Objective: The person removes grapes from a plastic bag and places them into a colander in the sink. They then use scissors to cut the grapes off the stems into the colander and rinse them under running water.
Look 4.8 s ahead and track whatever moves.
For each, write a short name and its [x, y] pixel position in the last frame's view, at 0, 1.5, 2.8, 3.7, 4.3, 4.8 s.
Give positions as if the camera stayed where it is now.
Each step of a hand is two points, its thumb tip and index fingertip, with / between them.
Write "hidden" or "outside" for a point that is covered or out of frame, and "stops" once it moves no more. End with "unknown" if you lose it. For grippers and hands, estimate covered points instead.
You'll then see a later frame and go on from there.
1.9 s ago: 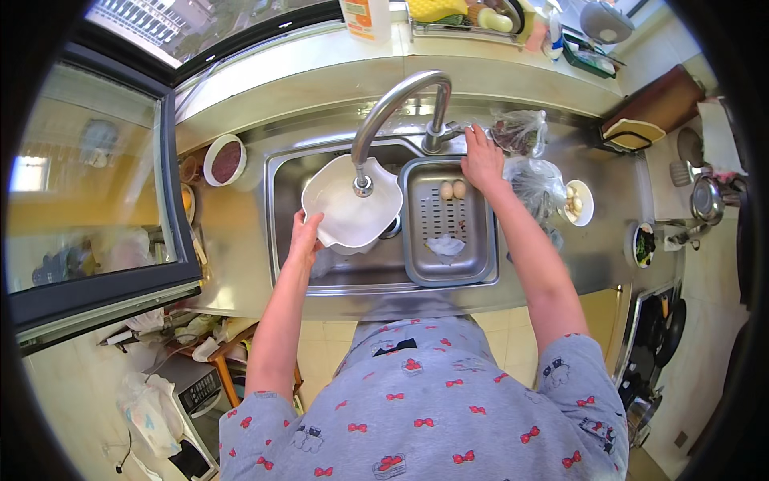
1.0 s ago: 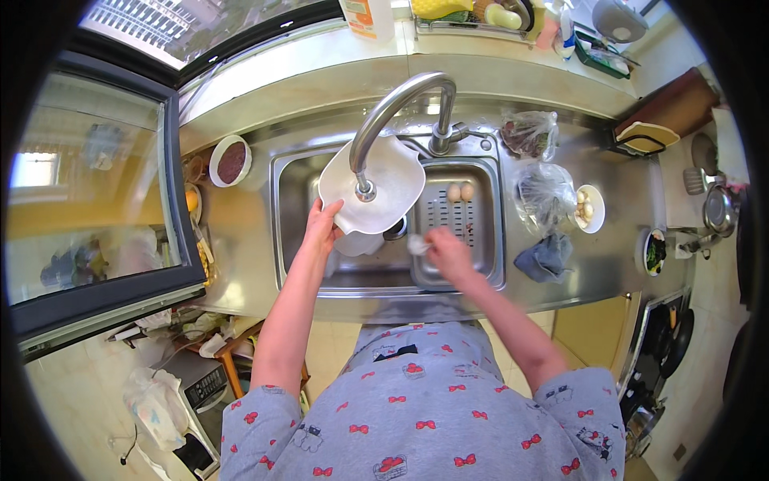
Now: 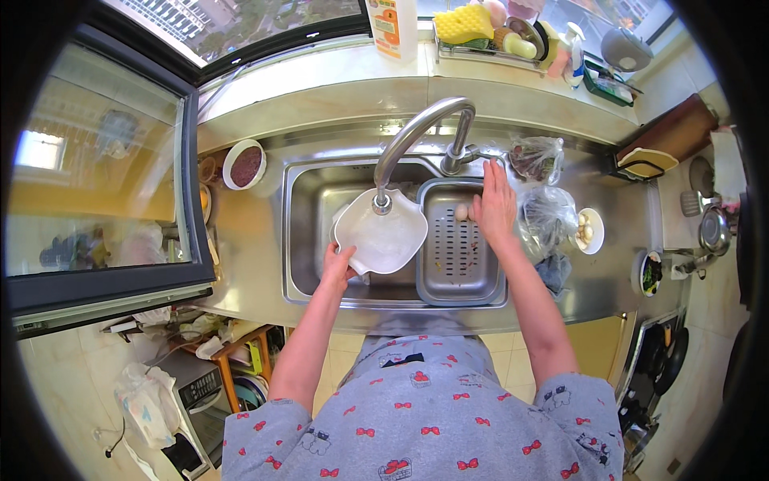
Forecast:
white two-handled bowl: [381, 231] [376, 225] [406, 273] [418, 253] [410, 239] [460, 250]
pair of brown eggs: [465, 212] [464, 209] [476, 188] [470, 226] [703, 269] [663, 270]
left hand: [354, 246]/[343, 239] [353, 248]/[340, 239] [374, 293]/[365, 275] [425, 273]/[425, 268] [409, 263]/[404, 258] [487, 280]/[469, 256]
right hand: [481, 196]/[490, 163] [459, 217]/[469, 206] [482, 198]/[477, 179] [462, 234]/[469, 215] [692, 264]/[695, 255] [656, 270]/[661, 271]

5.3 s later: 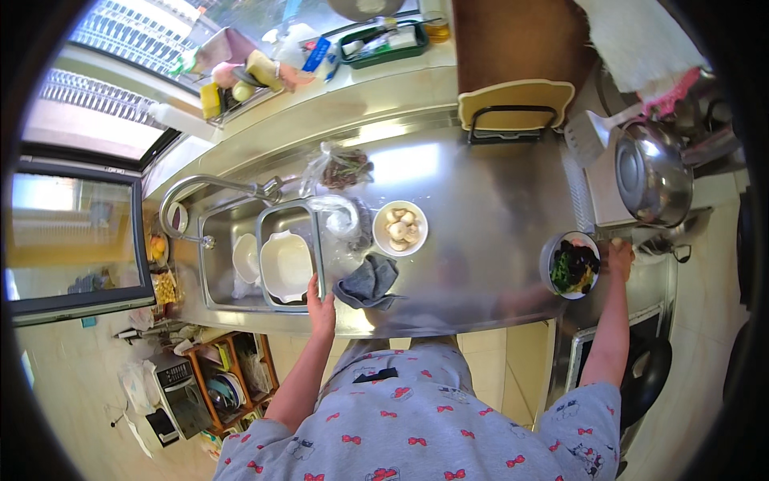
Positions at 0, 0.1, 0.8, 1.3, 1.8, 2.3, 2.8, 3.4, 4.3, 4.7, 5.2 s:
clear plastic bag: [342, 222] [342, 222] [346, 220] [308, 230] [295, 230] [314, 273] [322, 305] [311, 329] [302, 336] [345, 323] [337, 338]
bunch of purple grapes: hidden hidden hidden hidden hidden hidden hidden [262, 348] [286, 346] [294, 345] [259, 363]
left hand: [331, 296]/[315, 273] [331, 290]/[315, 269] [344, 241]/[342, 231] [331, 242]/[324, 220] [290, 228]/[299, 231] [282, 279]/[293, 274] [294, 303]/[287, 283] [282, 367]/[287, 366] [310, 380]/[311, 374] [321, 357]/[320, 335] [306, 361]/[302, 356]
right hand: [612, 242]/[626, 239] [613, 243]/[628, 239] [379, 233]/[383, 209] [310, 221]/[317, 214] [304, 198]/[306, 200] [362, 283]/[361, 282] [371, 297]/[370, 290] [398, 312]/[391, 277] [353, 322]/[359, 319] [347, 330]/[360, 330] [335, 343]/[340, 339]

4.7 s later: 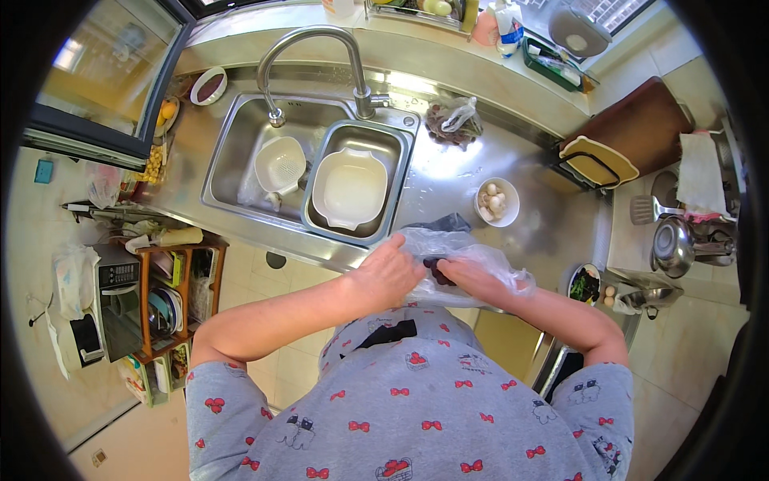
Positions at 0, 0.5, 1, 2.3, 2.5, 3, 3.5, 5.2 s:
clear plastic bag: [463, 265] [461, 277] [428, 286] [446, 257] [443, 260] [430, 263] [439, 270] [209, 231]
bunch of purple grapes: [440, 271] [449, 283] [450, 227] [379, 141] [367, 160] [353, 189] stops
left hand: [400, 297]/[414, 271] [390, 297]/[382, 291] [404, 291]/[405, 286] [395, 303]/[395, 297] [394, 302]/[397, 296] [375, 294]/[379, 289] [391, 299]/[392, 293] [170, 307]/[156, 282]
right hand: [445, 274]/[448, 279] [464, 282]/[466, 279] [506, 209]/[498, 215] [383, 136]/[385, 137] [369, 152]/[371, 154] [366, 166]/[370, 167] [423, 279]/[423, 278] [209, 216]/[202, 217]

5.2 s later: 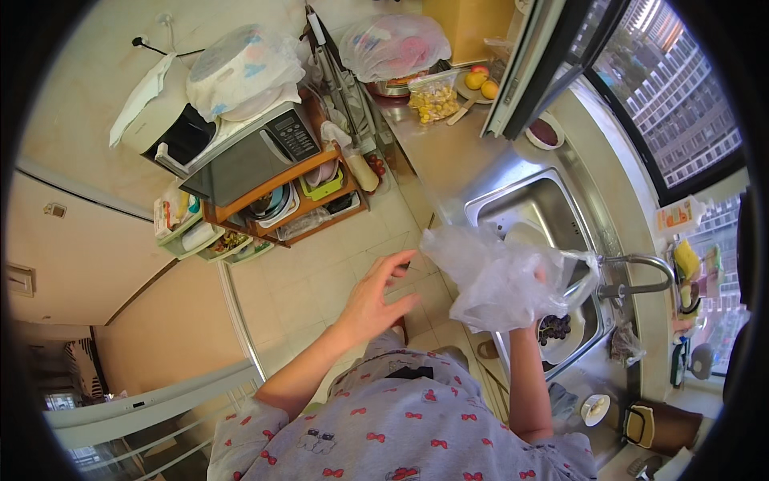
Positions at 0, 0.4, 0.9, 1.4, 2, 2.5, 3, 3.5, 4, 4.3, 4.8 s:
clear plastic bag: [502, 280] [401, 235] [391, 194] [394, 193] [384, 190] [365, 172] [373, 175] [363, 169] [356, 171] [363, 173] [365, 172]
left hand: [426, 312]/[427, 266] [392, 245]/[402, 242] [375, 198]/[384, 195] [393, 191]/[397, 190] [352, 172]/[360, 181] [382, 191]/[381, 182] [369, 184]/[368, 184] [363, 174]/[361, 177] [360, 181]/[355, 186] [367, 186]/[361, 188] [362, 180]/[360, 188]
right hand: [519, 273]/[508, 262] [389, 260]/[388, 245] [410, 220]/[432, 189] [391, 206]/[398, 187] [384, 196]/[386, 189] [368, 176]/[370, 172] [370, 173]/[371, 159] [368, 173]/[374, 166] [359, 172]/[366, 168] [362, 173]/[372, 165] [366, 177]/[371, 171]

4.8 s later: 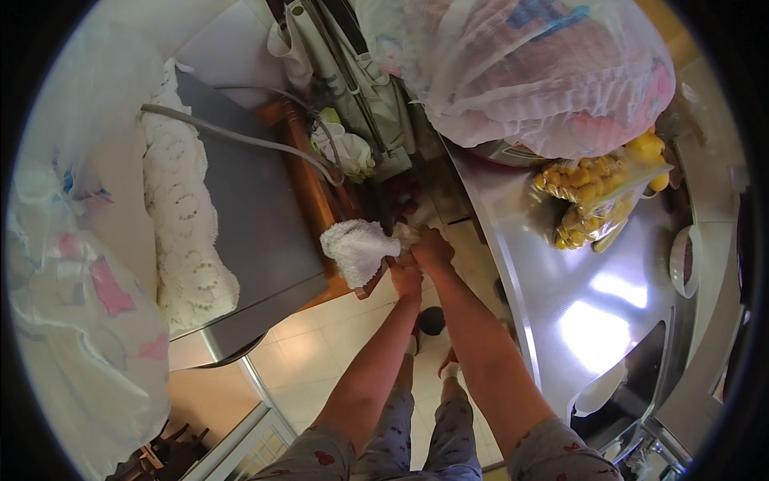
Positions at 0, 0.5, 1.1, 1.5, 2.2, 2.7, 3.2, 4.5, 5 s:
clear plastic bag: [408, 233] [431, 244] [420, 257] hidden hidden hidden hidden hidden hidden
beige storage bag: hidden [426, 232] [410, 223] [410, 234] [415, 244] [393, 227] [455, 304] stops
left hand: [405, 249]/[399, 253] [407, 246]/[405, 246] [419, 262]/[413, 245] [416, 264]/[413, 253] [412, 259]/[415, 252] [397, 240]/[401, 245] [485, 356]/[485, 342] [602, 479]/[604, 474] unknown
right hand: [413, 248]/[418, 232] [437, 248]/[450, 232] [419, 253]/[440, 233] [415, 235]/[432, 213] [423, 263]/[423, 252] [405, 291]/[408, 259] [530, 474]/[540, 464] unknown

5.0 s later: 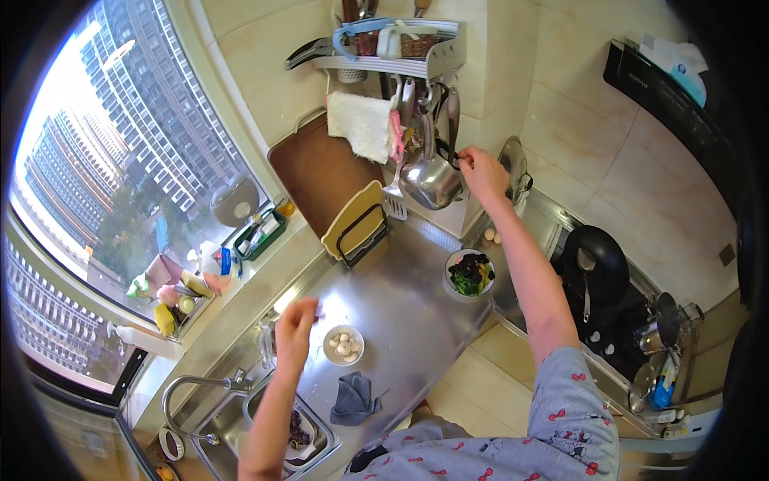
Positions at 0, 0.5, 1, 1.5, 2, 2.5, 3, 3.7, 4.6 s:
black-handled scissors: [447, 152] [444, 155] [449, 151] [455, 141] [463, 158] [517, 229] [342, 381] [328, 429] [314, 437]
left hand: [314, 308]/[319, 303] [402, 145]/[408, 138] [432, 138]/[419, 134] [414, 129]/[412, 126] [412, 132]/[407, 132] [390, 176]/[393, 164] [339, 392]/[349, 385] [305, 444]/[304, 444] [295, 448]/[292, 448]
right hand: [466, 160]/[467, 157] [462, 166]/[459, 156] [464, 163]/[466, 156] [479, 154]/[480, 145] [499, 176]/[499, 168] [528, 256]/[524, 253] [365, 393]/[368, 404] [329, 442]/[337, 433] [314, 445]/[337, 435]

